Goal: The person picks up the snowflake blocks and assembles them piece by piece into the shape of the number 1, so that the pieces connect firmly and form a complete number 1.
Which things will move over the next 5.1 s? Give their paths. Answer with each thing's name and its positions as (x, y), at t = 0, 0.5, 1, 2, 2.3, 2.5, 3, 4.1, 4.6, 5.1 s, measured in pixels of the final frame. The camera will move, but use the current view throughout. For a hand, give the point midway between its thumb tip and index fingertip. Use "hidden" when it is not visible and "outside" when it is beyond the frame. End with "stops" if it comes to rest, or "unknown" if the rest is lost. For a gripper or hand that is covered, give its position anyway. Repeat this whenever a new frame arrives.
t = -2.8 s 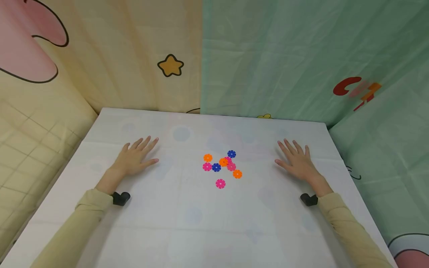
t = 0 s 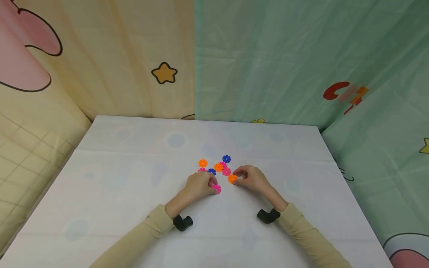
pink snowflake block: (217, 189) (217, 186) (214, 174) (217, 169) (217, 169) (216, 168) (215, 167) (215, 168) (212, 168) (205, 169)
orange snowflake block: (233, 179) (231, 178) (227, 169) (224, 167) (223, 168) (222, 167) (221, 167) (220, 166) (219, 167) (214, 167)
left hand: (216, 190) (216, 186) (212, 173) (214, 168) (215, 166) (214, 165) (213, 164) (213, 167) (216, 170) (212, 169)
right hand: (232, 180) (232, 177) (228, 169) (225, 167) (225, 169) (224, 168) (223, 168) (222, 170) (221, 166) (220, 164)

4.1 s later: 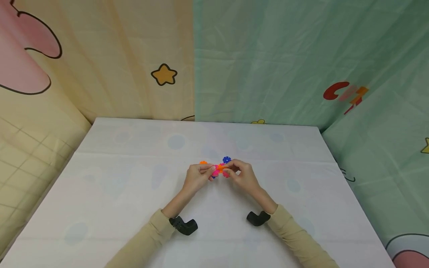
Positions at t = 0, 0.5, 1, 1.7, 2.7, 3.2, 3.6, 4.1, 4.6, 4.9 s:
pink snowflake block: (216, 169) (213, 170) (206, 170) (198, 169) (200, 170) (201, 170) (205, 172) stops
orange snowflake block: (221, 167) (219, 168) (215, 168) (205, 166) (208, 167) (210, 167) (214, 168) stops
pink snowflake block: (227, 174) (227, 174) (227, 174) (227, 174) (228, 173) (225, 168) (223, 163) (221, 164) stops
left hand: (214, 168) (217, 172) (212, 171) (204, 169) (206, 172) (208, 172) (211, 172) stops
right hand: (222, 171) (222, 167) (221, 165) (225, 172) (227, 173) (224, 166) (222, 161) (220, 163) stops

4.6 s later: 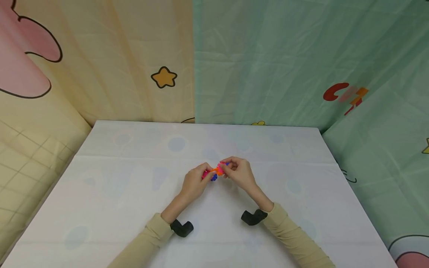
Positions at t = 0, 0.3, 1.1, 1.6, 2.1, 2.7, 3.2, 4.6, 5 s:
orange snowflake block: (214, 170) (215, 169) (214, 171) (211, 173) (206, 172) (202, 169) stops
pink snowflake block: (221, 167) (220, 166) (220, 168) (217, 170) (212, 168) (208, 164) (207, 164) (208, 165) (210, 166)
left hand: (212, 174) (212, 172) (213, 172) (215, 173) (212, 172) (207, 167) (205, 167) (207, 167) (208, 169)
right hand: (219, 166) (218, 165) (220, 165) (217, 165) (224, 162) (227, 161) (226, 162) (227, 159) (226, 157)

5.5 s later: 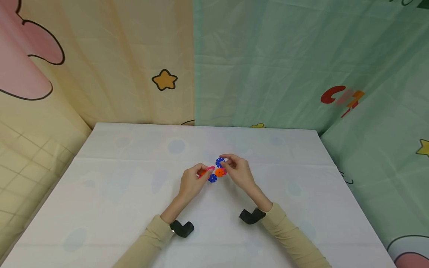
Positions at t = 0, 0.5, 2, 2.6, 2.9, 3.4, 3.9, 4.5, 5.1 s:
pink snowflake block: (211, 168) (211, 170) (208, 171) (203, 169) (200, 168) stops
blue snowflake block: (220, 162) (217, 165) (214, 167) (210, 164) (206, 163) (204, 162) (204, 161) (206, 162) (208, 162)
left hand: (210, 172) (210, 173) (211, 170) (207, 169) (203, 168) (202, 166) (202, 166) (204, 166) (206, 166)
right hand: (219, 161) (216, 163) (215, 164) (216, 162) (219, 164) (220, 169) (218, 172) (220, 172) (221, 165)

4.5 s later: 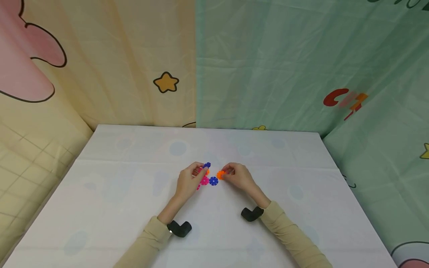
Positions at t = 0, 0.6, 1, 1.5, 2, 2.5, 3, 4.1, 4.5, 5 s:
blue snowflake block: (207, 165) (209, 165) (211, 167) (213, 168) (214, 169) (214, 170) (213, 172) (210, 171) (208, 173) (204, 169)
orange snowflake block: (221, 175) (223, 169) (224, 165) (222, 163) (220, 164) (219, 165) (218, 168) (216, 168) (214, 168) (210, 164)
left hand: (205, 169) (207, 169) (209, 171) (212, 173) (212, 173) (213, 173) (213, 176) (212, 172) (211, 171) (206, 169)
right hand: (221, 175) (223, 168) (223, 164) (222, 162) (219, 163) (218, 163) (217, 168) (216, 165) (215, 165) (221, 164)

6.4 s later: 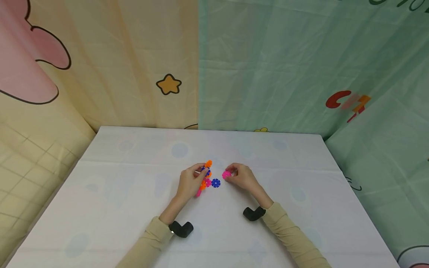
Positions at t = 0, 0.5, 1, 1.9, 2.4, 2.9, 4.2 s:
orange snowflake block: (208, 164) (211, 166) (210, 166) (213, 169) stops
pink snowflake block: (227, 175) (227, 172) (226, 168) (221, 164) stops
left hand: (206, 168) (208, 169) (209, 169) (211, 173) stops
right hand: (224, 176) (226, 172) (226, 167) (221, 163) stops

